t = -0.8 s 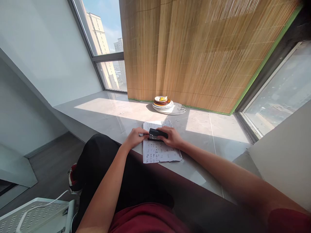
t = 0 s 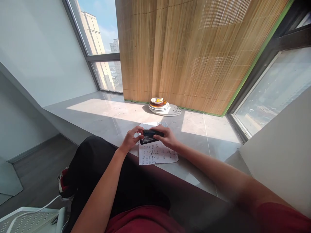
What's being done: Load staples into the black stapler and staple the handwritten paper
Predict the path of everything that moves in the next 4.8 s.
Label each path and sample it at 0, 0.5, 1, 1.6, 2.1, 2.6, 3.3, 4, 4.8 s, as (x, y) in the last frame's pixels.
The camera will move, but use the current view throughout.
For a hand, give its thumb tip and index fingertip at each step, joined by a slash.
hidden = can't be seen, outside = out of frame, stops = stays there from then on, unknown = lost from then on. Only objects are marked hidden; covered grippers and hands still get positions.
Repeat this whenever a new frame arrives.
black stapler: (152, 135) (157, 130) (180, 126) (166, 129) (162, 134) (160, 132) (158, 132) (157, 133) (164, 122)
handwritten paper: (156, 148) (156, 148) (156, 145) (149, 146) (144, 146) stops
left hand: (145, 135)/(144, 132) (145, 132)/(144, 131) (158, 140)/(159, 136) (157, 144)/(162, 136) (156, 145)/(160, 137) (156, 146)/(164, 139) (156, 147)/(163, 138) (157, 147)/(163, 138) (150, 134)/(155, 129)
right hand: (153, 135)/(149, 130) (158, 129)/(155, 125) (181, 125)/(179, 121) (170, 129)/(165, 126) (168, 132)/(162, 129) (166, 131)/(159, 126) (164, 131)/(157, 126) (164, 131)/(156, 129) (170, 121)/(172, 118)

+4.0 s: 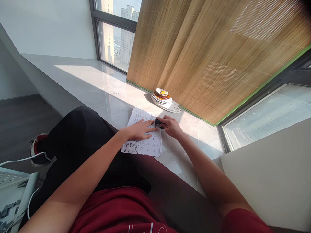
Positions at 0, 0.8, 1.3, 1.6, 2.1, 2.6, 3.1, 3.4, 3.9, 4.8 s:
black stapler: (161, 123) (177, 114) (145, 121) (167, 128) (150, 122) stops
handwritten paper: (143, 134) (143, 134) (147, 137) (168, 141) (155, 134) (142, 133) (150, 136) stops
left hand: (151, 136)/(160, 130) (150, 122)/(155, 119) (126, 113)/(132, 112) (126, 114)/(132, 113) (125, 109)/(129, 111) (116, 106)/(118, 107) (137, 121)/(140, 117) unknown
right hand: (162, 124)/(155, 119) (172, 115)/(174, 113) (146, 124)/(148, 121) (169, 119)/(170, 121) (155, 116)/(156, 111) (145, 113)/(148, 108) (154, 115)/(155, 111) (168, 120)/(166, 116) (168, 120)/(165, 118) (164, 124)/(163, 123)

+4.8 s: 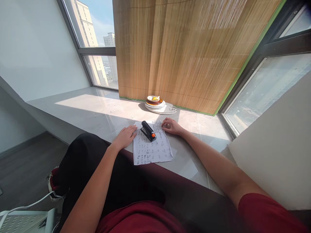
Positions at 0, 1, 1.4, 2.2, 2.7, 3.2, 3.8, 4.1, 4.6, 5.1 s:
right hand: (163, 129)/(161, 128) (155, 131)/(153, 123) (158, 127)/(155, 125) (157, 125)/(155, 126) (158, 127)/(156, 125) (159, 126)/(157, 126) (145, 133)/(146, 124) (149, 130)/(148, 126) (161, 119)/(160, 129) (155, 121)/(162, 129)

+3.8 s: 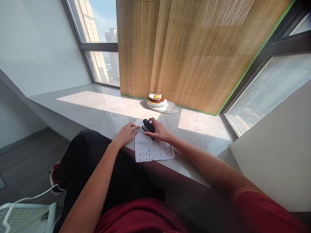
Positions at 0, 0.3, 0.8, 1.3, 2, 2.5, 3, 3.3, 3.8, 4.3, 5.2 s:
left hand: (137, 130)/(140, 127) (137, 129)/(140, 127) (135, 130)/(139, 128) (135, 130)/(137, 124) (135, 129)/(137, 124) (133, 123)/(134, 120) (128, 122)/(128, 120) (141, 127)/(137, 121) (141, 130)/(140, 123) (132, 131)/(134, 130) (130, 119)/(132, 118)
right hand: (146, 131)/(147, 122) (150, 128)/(150, 124) (162, 117)/(161, 127) (157, 120)/(163, 127) (149, 129)/(149, 126) (151, 131)/(144, 130) (150, 126)/(151, 123) (149, 127)/(148, 121) (155, 119)/(153, 120) (171, 119)/(171, 117) (160, 119)/(159, 121)

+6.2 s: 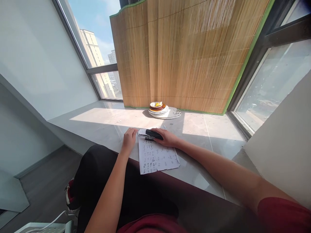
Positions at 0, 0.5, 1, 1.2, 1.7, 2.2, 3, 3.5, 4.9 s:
black stapler: (154, 135) (153, 138) (153, 138) (153, 138) (154, 138) (154, 138) (154, 138) (155, 137) (180, 128)
left hand: (136, 131)/(139, 132) (145, 139)/(146, 137) (145, 140)/(146, 137) (145, 140)/(146, 137) (145, 142)/(146, 140) (144, 141)/(145, 138) (144, 140)/(144, 136) (143, 140)/(144, 138) (154, 144)/(161, 143)
right hand: (155, 140)/(150, 131) (155, 142)/(149, 134) (155, 142)/(149, 133) (155, 142)/(149, 133) (155, 142)/(149, 133) (155, 142)/(149, 133) (155, 142)/(149, 133) (156, 140)/(151, 132) (179, 132)/(176, 125)

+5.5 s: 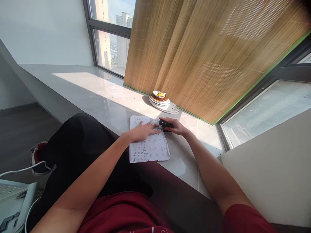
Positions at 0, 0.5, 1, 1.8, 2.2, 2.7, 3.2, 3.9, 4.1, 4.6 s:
black stapler: (165, 125) (162, 126) (160, 126) (175, 122) (138, 126) (148, 127) stops
handwritten paper: (148, 140) (147, 140) (147, 140) (147, 140) (146, 142) (167, 141) (146, 135) (154, 141) stops
left hand: (149, 135)/(160, 132) (147, 135)/(159, 133) (147, 134)/(160, 132) (145, 134)/(159, 131) (123, 118)/(128, 115) (124, 119)/(129, 116) (118, 112)/(121, 110) (125, 115)/(129, 115) (138, 123)/(142, 120) (140, 126)/(143, 122)
right hand: (165, 128)/(160, 119) (163, 127)/(157, 120) (162, 127)/(156, 121) (174, 120)/(174, 114) (144, 126)/(143, 118) (167, 118)/(167, 119) (142, 116)/(141, 111) (148, 120)/(146, 115) (147, 119)/(145, 114) (164, 125)/(162, 120)

